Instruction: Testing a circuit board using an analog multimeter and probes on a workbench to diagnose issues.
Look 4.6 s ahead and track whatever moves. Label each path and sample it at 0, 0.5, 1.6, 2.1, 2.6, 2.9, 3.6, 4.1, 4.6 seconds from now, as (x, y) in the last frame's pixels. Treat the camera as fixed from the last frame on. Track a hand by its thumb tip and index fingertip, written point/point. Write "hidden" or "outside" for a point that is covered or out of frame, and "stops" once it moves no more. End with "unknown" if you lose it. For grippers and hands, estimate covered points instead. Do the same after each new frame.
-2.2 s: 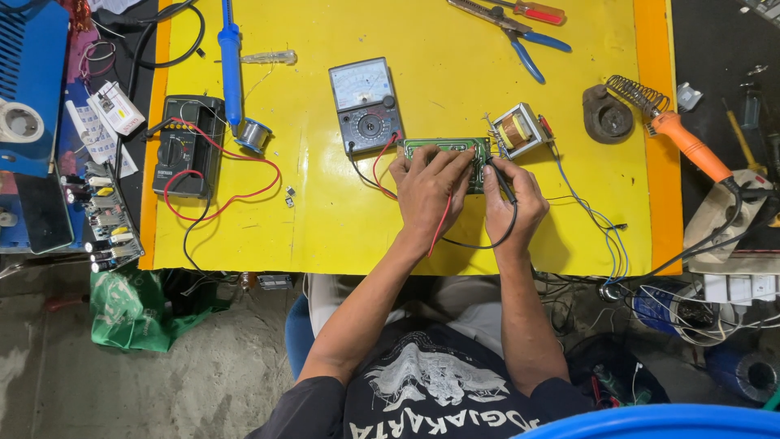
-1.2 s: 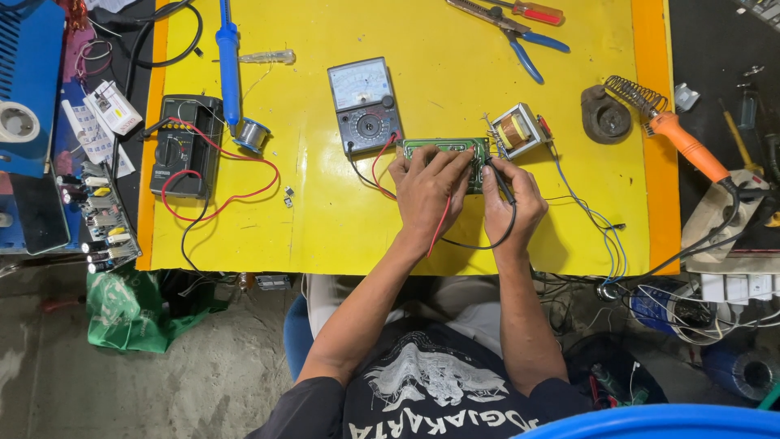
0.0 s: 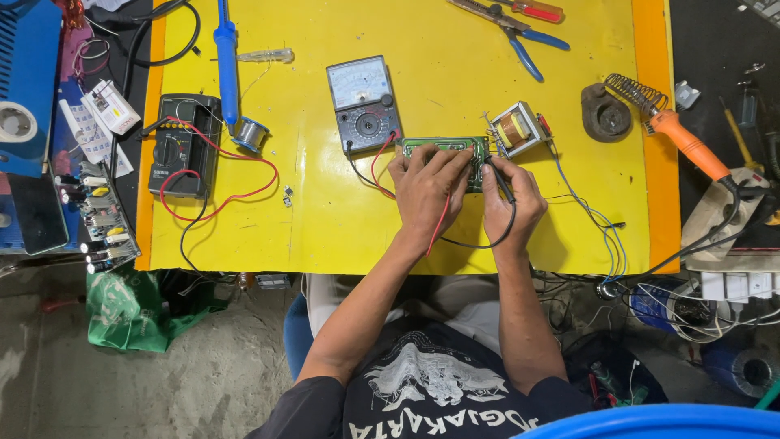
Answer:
analog multimeter: (364, 104) (364, 104) (364, 104) (364, 104) (365, 88) (356, 83) (454, 190) (580, 177) (570, 172)
red test probe: (453, 184) (450, 184) (343, 241) (376, 245) (345, 184) (327, 150) (327, 150) (437, 292) (369, 226)
black test probe: (502, 182) (495, 185) (339, 227) (369, 230) hidden hidden hidden (449, 284) (374, 220)
left hand: (469, 166)/(473, 152) (470, 169)/(471, 153) (348, 201)/(357, 196) (377, 196)/(379, 188) (401, 103)/(360, 76) (380, 109)/(359, 68) (478, 245)/(467, 188) (470, 243)/(474, 213) (375, 200)/(374, 201)
right hand: (488, 166)/(494, 161) (483, 173)/(491, 161) (512, 249)/(509, 232) (393, 307)/(389, 284) (425, 285)/(419, 266) (419, 290)/(412, 276) (492, 265)/(490, 208) (582, 196)/(600, 178) (578, 176)/(601, 164)

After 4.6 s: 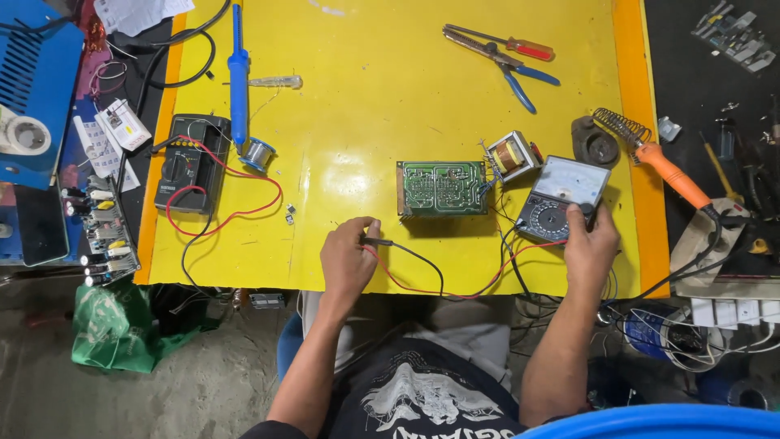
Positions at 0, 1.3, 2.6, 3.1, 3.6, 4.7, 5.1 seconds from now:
red test probe: (368, 248) (364, 223) (424, 295) (386, 252) (377, 257) (428, 255) (415, 212)
black test probe: (375, 241) (372, 218) (444, 300) (580, 229) (599, 202) (469, 271) (507, 238)
blue-handled cutting pliers: (514, 71) (504, 84) (355, 183) stops
left hand: (376, 222)/(376, 224) (363, 207)/(361, 203) (432, 264)/(433, 226) (410, 229)/(404, 208) (383, 230)/(397, 211) (448, 248)/(456, 229) (425, 216)/(423, 196)
right hand: (570, 205)/(592, 194) (522, 91)/(530, 101) (430, 291)/(427, 263) (556, 221)/(573, 211) (523, 223)/(588, 198) (449, 252)/(463, 226) (491, 233)/(500, 227)

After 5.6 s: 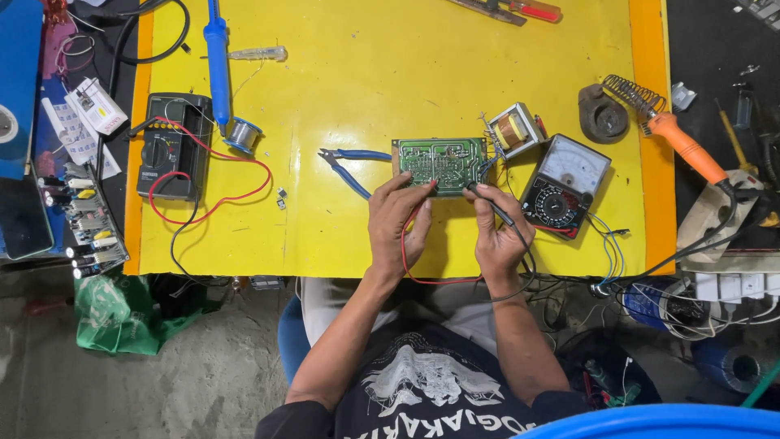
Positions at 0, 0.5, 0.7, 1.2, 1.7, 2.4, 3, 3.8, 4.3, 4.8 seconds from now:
black test probe: (490, 205) (477, 208) (478, 209) (472, 211) stops
left hand: (429, 201)/(431, 187) (431, 205)/(433, 193) (431, 205)/(434, 194) (425, 209)/(426, 197) (420, 211)/(420, 200) (424, 206)/(423, 193) (424, 203)/(422, 189) stops
right hand: (480, 198)/(479, 188) (461, 193)/(464, 181) (457, 193)/(460, 182) (452, 194)/(454, 184) (441, 195)/(444, 186) (448, 195)/(450, 186) stops

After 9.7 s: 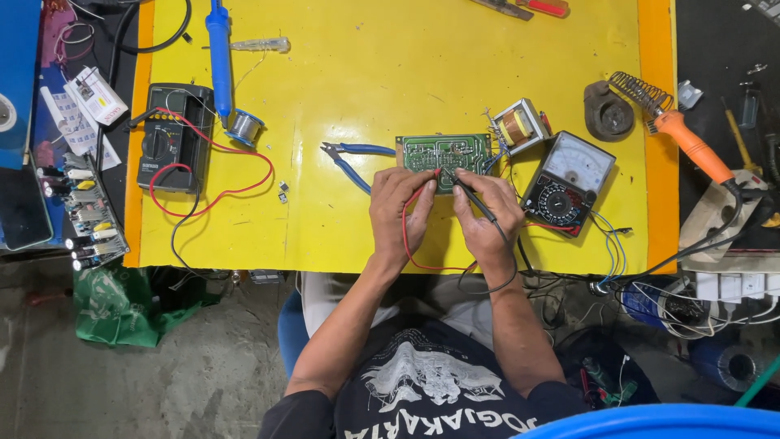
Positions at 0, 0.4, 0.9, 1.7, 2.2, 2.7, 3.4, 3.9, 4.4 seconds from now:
red test probe: (423, 187) (424, 186) (425, 183) (424, 184) (424, 184) (405, 186) (396, 201) stops
black test probe: (475, 200) (475, 200) (475, 201) (474, 201) (474, 203) (474, 213) (455, 208) (455, 206) (447, 200)
left hand: (431, 184)/(433, 172) (433, 181)/(435, 170) (434, 178)/(435, 169) (433, 179)/(436, 168) (435, 179)/(436, 169) (412, 186)/(412, 169) (403, 200)/(403, 187) stops
right hand: (456, 184)/(458, 176) (456, 184)/(457, 175) (455, 184)/(457, 175) (456, 184)/(457, 176) (457, 186)/(460, 177) (461, 195)/(464, 174) (432, 190)/(434, 181) (431, 189)/(434, 179) (424, 183)/(427, 175)

